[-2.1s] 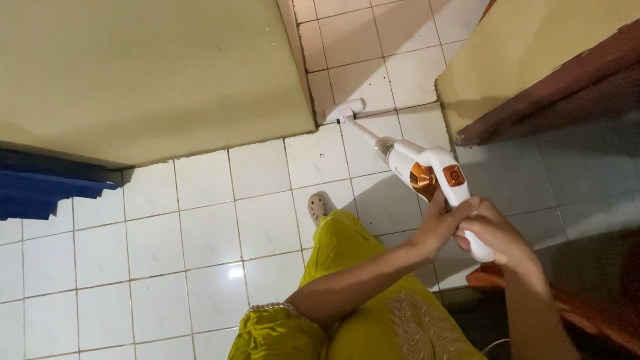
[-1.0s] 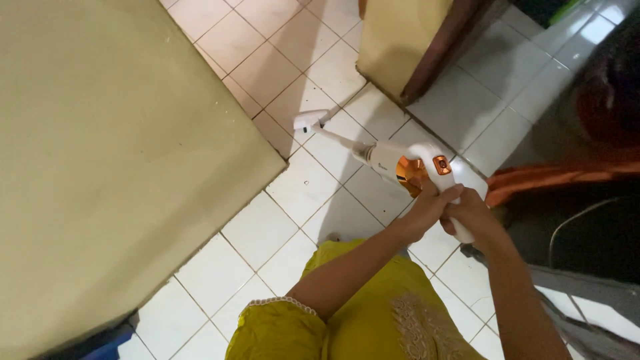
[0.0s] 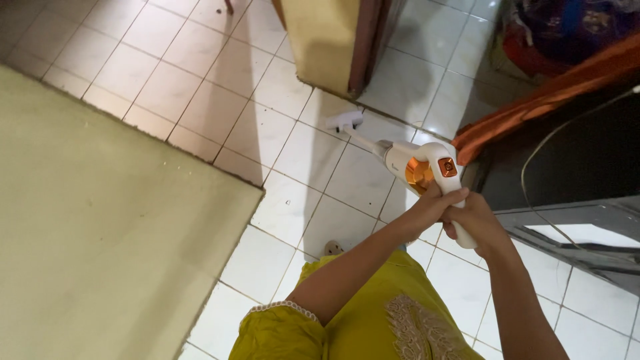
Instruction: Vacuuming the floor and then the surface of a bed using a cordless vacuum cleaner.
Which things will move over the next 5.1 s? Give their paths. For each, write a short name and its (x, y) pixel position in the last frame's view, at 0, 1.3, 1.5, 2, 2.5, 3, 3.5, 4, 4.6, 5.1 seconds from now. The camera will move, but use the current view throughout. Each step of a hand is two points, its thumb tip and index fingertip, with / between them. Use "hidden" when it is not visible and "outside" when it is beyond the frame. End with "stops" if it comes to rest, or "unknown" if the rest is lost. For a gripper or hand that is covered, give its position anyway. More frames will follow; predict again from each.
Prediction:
white and copper cordless stick vacuum: (406, 160) (507, 65) (542, 15) outside outside outside outside outside outside outside
left hand: (464, 189)/(457, 188) (574, 105)/(563, 108) (599, 49)/(584, 60) outside outside outside outside outside outside outside
right hand: (442, 213)/(441, 209) (531, 119)/(532, 120) (554, 69)/(554, 71) outside outside outside outside outside outside outside

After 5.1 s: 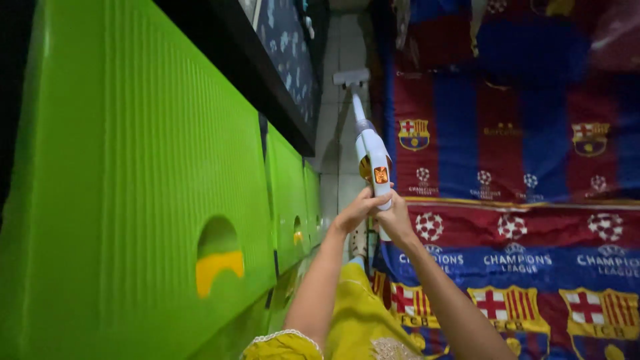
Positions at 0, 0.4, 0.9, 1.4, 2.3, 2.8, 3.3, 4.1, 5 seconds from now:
white and copper cordless stick vacuum: (369, 144) (363, 72) (361, 32) (360, 36) (357, 36) (354, 30) (352, 96) (346, 188) (357, 65)
left hand: (388, 195)/(391, 186) (379, 112)/(385, 110) (379, 71)/(380, 76) (377, 73)/(380, 84) (371, 77)/(374, 85) (368, 65)/(371, 73) (369, 133)/(370, 139) (369, 230)/(371, 228) (372, 103)/(376, 106)
right hand: (370, 207)/(372, 197) (368, 128)/(367, 120) (367, 85)/(364, 76) (367, 95)/(366, 97) (357, 93)/(359, 88) (355, 84)/(353, 79) (355, 153)/(351, 147) (352, 245)/(352, 239) (359, 117)/(359, 111)

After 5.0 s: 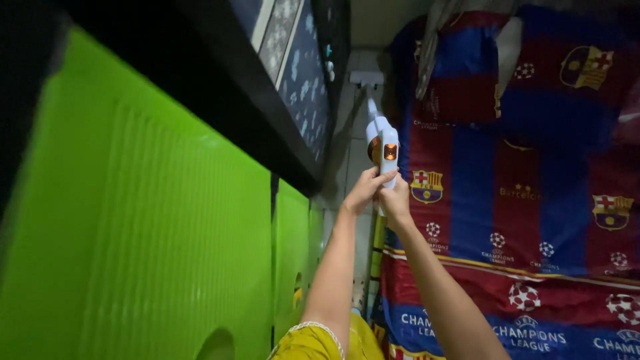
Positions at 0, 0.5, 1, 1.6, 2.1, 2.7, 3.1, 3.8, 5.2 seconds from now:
white and copper cordless stick vacuum: (380, 130) (391, 99) (397, 173) (370, 307) (350, 315) outside outside (343, 287) outside
left hand: (393, 171)/(396, 173) (404, 139)/(404, 143) (411, 218)/(410, 216) outside/(390, 358) outside/(374, 355) outside outside (362, 337)/(365, 331) outside
right hand: (378, 183)/(378, 177) (389, 151)/(387, 146) (393, 231)/(391, 223) outside outside outside outside (347, 347)/(344, 342) outside

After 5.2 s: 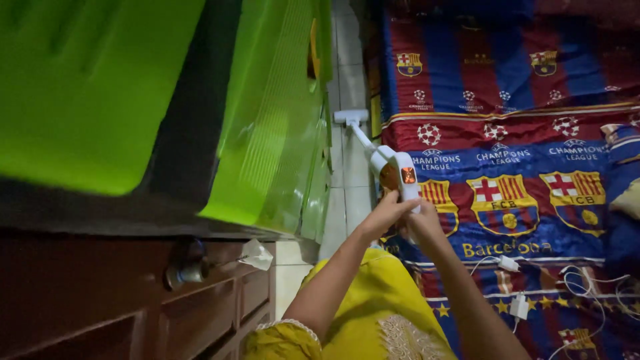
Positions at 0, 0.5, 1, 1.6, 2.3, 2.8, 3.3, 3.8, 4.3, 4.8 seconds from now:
white and copper cordless stick vacuum: (386, 160) (381, 177) (396, 264) (390, 260) outside outside outside outside outside outside
left hand: (417, 199)/(416, 195) (412, 213)/(407, 212) (437, 314)/(430, 299) (428, 301)/(423, 286) outside outside outside outside outside outside
right hand: (400, 209)/(398, 209) (392, 222)/(392, 225) (416, 323)/(415, 318) (406, 313)/(405, 309) outside outside outside outside outside outside

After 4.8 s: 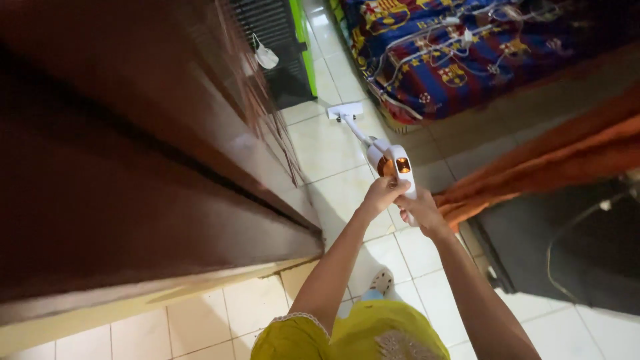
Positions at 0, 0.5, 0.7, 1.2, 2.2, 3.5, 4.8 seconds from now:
white and copper cordless stick vacuum: (381, 152) (374, 201) (370, 198) (401, 245) (456, 174) (513, 39) outside
left hand: (408, 185)/(407, 188) (399, 247)/(399, 240) (395, 237)/(396, 232) (431, 300)/(429, 292) (442, 210)/(441, 210) (495, 63)/(490, 75) (593, 11)/(583, 23)
right hand: (395, 197)/(396, 195) (383, 254)/(383, 248) (375, 248)/(379, 244) (409, 306)/(410, 306) (423, 206)/(426, 209) (473, 64)/(474, 67) (569, 20)/(570, 21)

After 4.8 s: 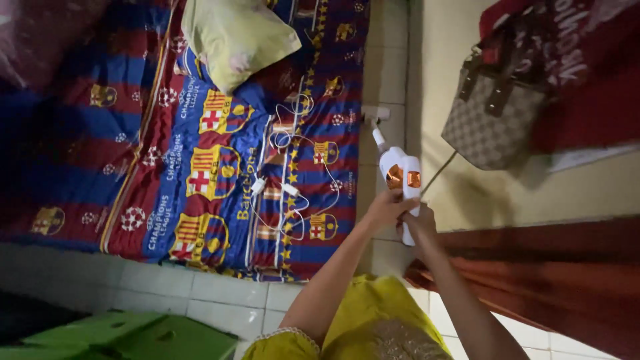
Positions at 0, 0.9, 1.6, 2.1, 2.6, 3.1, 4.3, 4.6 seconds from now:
white and copper cordless stick vacuum: (395, 162) (391, 53) outside outside outside outside (409, 10) (408, 49)
left hand: (416, 202)/(414, 205) (401, 86)/(401, 94) (399, 18)/(403, 31) (400, 7)/(403, 20) (391, 9)/(392, 19) (390, 15)/(385, 9) (394, 42)/(391, 41) (391, 80)/(389, 79)
right hand: (402, 212)/(401, 209) (391, 96)/(391, 91) (399, 24)/(397, 21) (402, 23)/(400, 20) (397, 2)/(399, 2) (393, 22)/(396, 27) (406, 47)/(409, 50) (402, 88)/(407, 88)

